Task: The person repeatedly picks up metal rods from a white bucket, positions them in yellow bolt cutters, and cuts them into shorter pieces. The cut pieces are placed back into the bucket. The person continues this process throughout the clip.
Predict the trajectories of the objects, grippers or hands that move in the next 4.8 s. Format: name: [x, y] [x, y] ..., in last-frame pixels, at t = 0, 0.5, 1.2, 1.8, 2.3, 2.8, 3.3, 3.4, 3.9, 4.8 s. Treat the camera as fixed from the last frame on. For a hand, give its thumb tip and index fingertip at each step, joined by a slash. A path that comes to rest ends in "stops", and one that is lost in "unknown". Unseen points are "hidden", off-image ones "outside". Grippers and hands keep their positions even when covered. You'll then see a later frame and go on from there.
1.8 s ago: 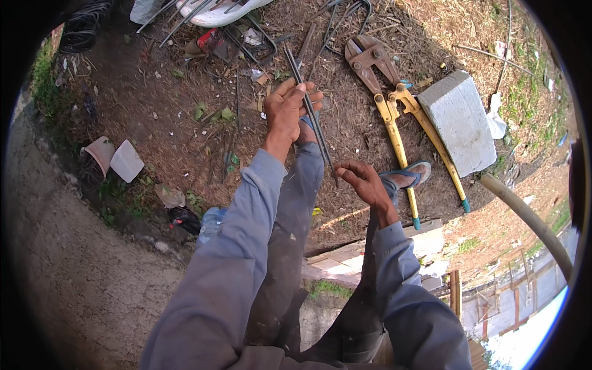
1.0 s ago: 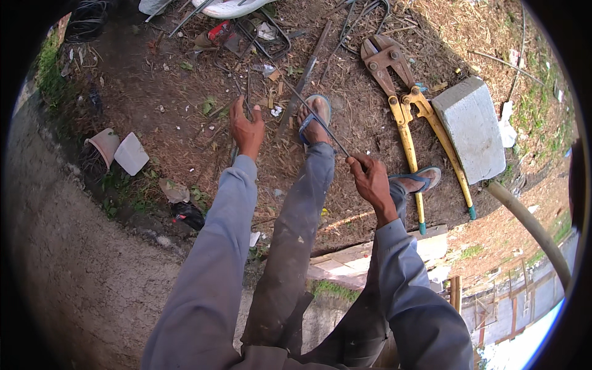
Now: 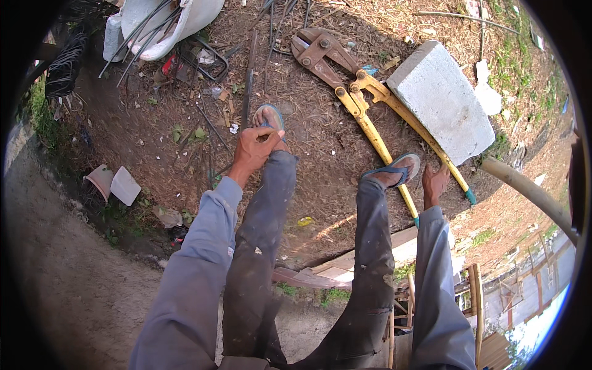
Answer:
yellow bolt cutters: [361, 94] [355, 95] [358, 104] [245, 89] [198, 89] [197, 91] [208, 100] [234, 105] [298, 116] [350, 127]
thin metal rod: [268, 136] [292, 130] [286, 106] [281, 50] [287, 57] [293, 63] [293, 64] [293, 64] [282, 78] hidden
left hand: [282, 135]/[279, 137] [281, 143]/[276, 147] [272, 126]/[273, 133] [274, 65]/[276, 73] [288, 62]/[289, 69] [292, 67]/[296, 70] [294, 64]/[293, 73] [290, 64]/[291, 73] [295, 85]/[286, 84] [370, 166]/[367, 170]
right hand: [429, 165]/[441, 160] [447, 173]/[457, 162] [448, 210]/[451, 200] [419, 346]/[437, 326] outside/[410, 346] outside/[393, 359] outside/[401, 342] [384, 349]/[406, 329] [422, 331]/[441, 317] [415, 316]/[421, 312]

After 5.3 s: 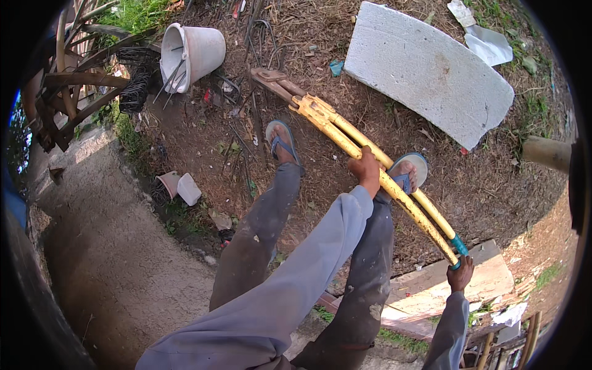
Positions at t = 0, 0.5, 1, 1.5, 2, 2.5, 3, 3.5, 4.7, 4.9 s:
yellow bolt cutters: [317, 113] [329, 117] [348, 121] [354, 126] [355, 126] [370, 130] [388, 120] [388, 115] [382, 126] [386, 125]
thin metal rod: hidden hidden hidden hidden hidden hidden [272, 94] [247, 135] hidden hidden
short metal rod offcut: hidden hidden hidden hidden [277, 41] [196, 71] hidden hidden hidden hidden
left hand: [371, 148]/[373, 155] [378, 153]/[377, 164] [283, 70]/[281, 68] [304, 55]/[304, 52] [270, 38]/[272, 36] [203, 75]/[199, 70] [266, 106]/[266, 103] [255, 144]/[251, 146] [230, 85]/[231, 90] [208, 77]/[211, 80]
right hand: [455, 268]/[460, 263] [434, 249]/[448, 228] [372, 166]/[380, 149] [377, 174]/[385, 156] [379, 174]/[386, 160] [389, 171]/[396, 160] [403, 154]/[409, 150] [403, 154]/[410, 153] [389, 159]/[400, 160] [393, 160]/[406, 160]

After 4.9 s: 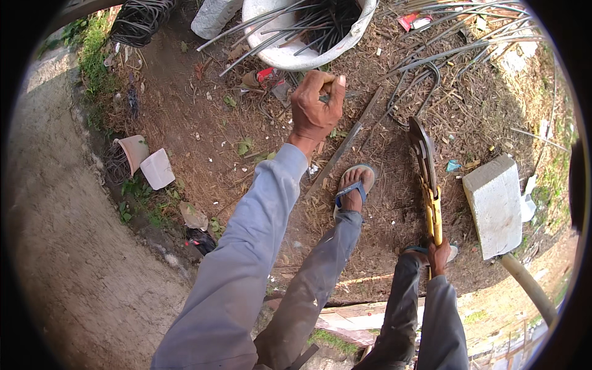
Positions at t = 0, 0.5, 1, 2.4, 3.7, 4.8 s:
yellow bolt cutters: [432, 202] [429, 200] [430, 203] [446, 184] stops
white bucket: [310, 26] [310, 26] [306, 18] [309, 31] [319, 25] [321, 39]
bunch of long metal rods: [264, 32] [264, 32] [264, 32] [264, 32] [264, 32] [320, 61]
left hand: [343, 79]/[332, 81] [314, 46]/[309, 44] [308, 48]/[301, 46] [300, 167]/[299, 168] [366, 84]/[359, 70] [340, 107]/[347, 91]
right hand: [432, 236]/[438, 238] [429, 235]/[436, 237] [431, 237]/[437, 239] [390, 180]/[392, 177] [394, 100]/[378, 103] [374, 107]/[370, 102]

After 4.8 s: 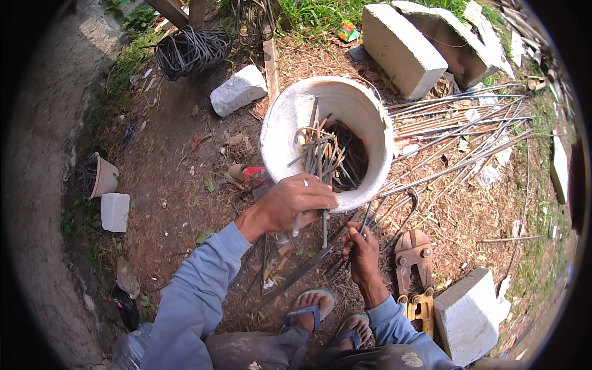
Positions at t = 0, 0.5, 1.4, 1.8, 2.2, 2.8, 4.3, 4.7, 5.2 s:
white bucket: [327, 144] [327, 144] [327, 144] [326, 143] [324, 146] [332, 156] [327, 150] stops
bunch of long metal rods: [314, 171] [274, 128] [273, 145] stops
bent dark metal rod: [359, 236] [373, 232] [386, 236] [384, 182] [377, 182] [391, 201] [443, 176] hidden hidden
straight metal rod: hidden hidden hidden hidden hidden hidden [288, 126] [284, 205] [302, 264]
left hand: [322, 219]/[334, 203] [248, 97]/[222, 88] [347, 171]/[348, 171] [348, 171]/[342, 171] [343, 176]/[338, 174] [349, 182]/[345, 180] [251, 68]/[270, 68] [270, 175]/[278, 165] [273, 244]/[266, 244]
right hand: [353, 229]/[349, 225] [364, 229]/[362, 225] [378, 233]/[375, 227] [366, 185]/[365, 190] [359, 183]/[358, 189] [371, 209]/[366, 204] [454, 158]/[427, 146] [299, 235]/[292, 225] [303, 266]/[294, 268]

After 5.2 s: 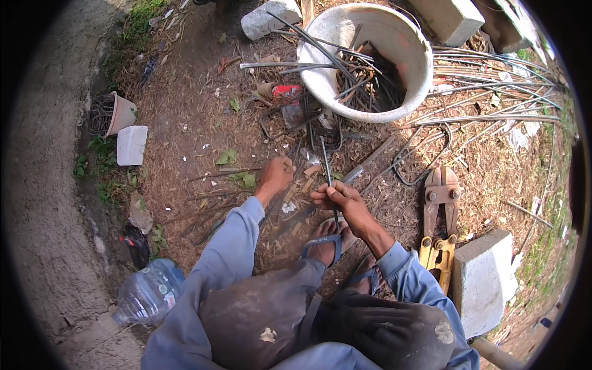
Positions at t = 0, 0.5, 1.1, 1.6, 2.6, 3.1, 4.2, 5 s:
bunch of long metal rods: [313, 55] [313, 55] [313, 55] [313, 55] [308, 45] [301, 48] [384, 10] [378, 26]
straight metal rod: [329, 183] [322, 189] [309, 172] [279, 181] [282, 186] stops
left hand: [297, 168]/[289, 168] [321, 168]/[321, 168] [310, 174]/[309, 171] [281, 181]/[279, 176] [358, 62]/[350, 48] [338, 59]/[344, 49] [393, 2]/outside [381, 45]/[366, 45]
right hand: [330, 186]/[319, 189] [320, 192]/[313, 190] [317, 192]/[315, 197] [331, 187]/[329, 194] [335, 186]/[335, 189] [338, 186]/[339, 189] stops

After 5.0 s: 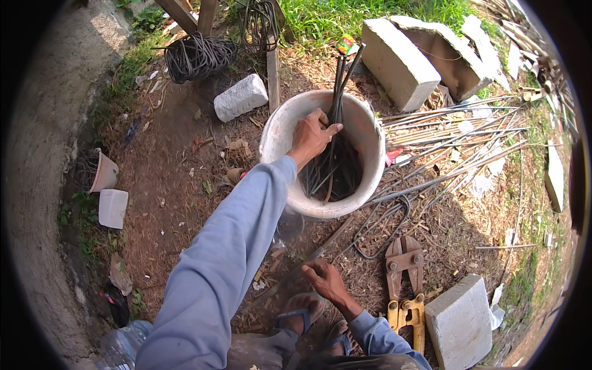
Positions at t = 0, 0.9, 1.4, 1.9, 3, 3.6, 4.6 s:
long straight metal rod: [326, 129] [298, 205] [297, 264] [301, 269] [293, 267] [280, 256] hidden
short straight metal rod: hidden hidden [247, 267] [238, 232] [279, 243] [267, 242] hidden
left hand: [339, 128]/[325, 129] [299, 194]/[303, 185] [254, 257]/[248, 256] [243, 237]/[239, 234] [273, 231]/[278, 228] [253, 223]/[258, 218] [344, 316]/[344, 309]
right hand: [306, 268]/[305, 267] [321, 263]/[304, 254] [305, 274]/[299, 273] [307, 277]/[302, 280] [303, 280]/[296, 277] [308, 279]/[302, 286] [351, 322]/[354, 318]

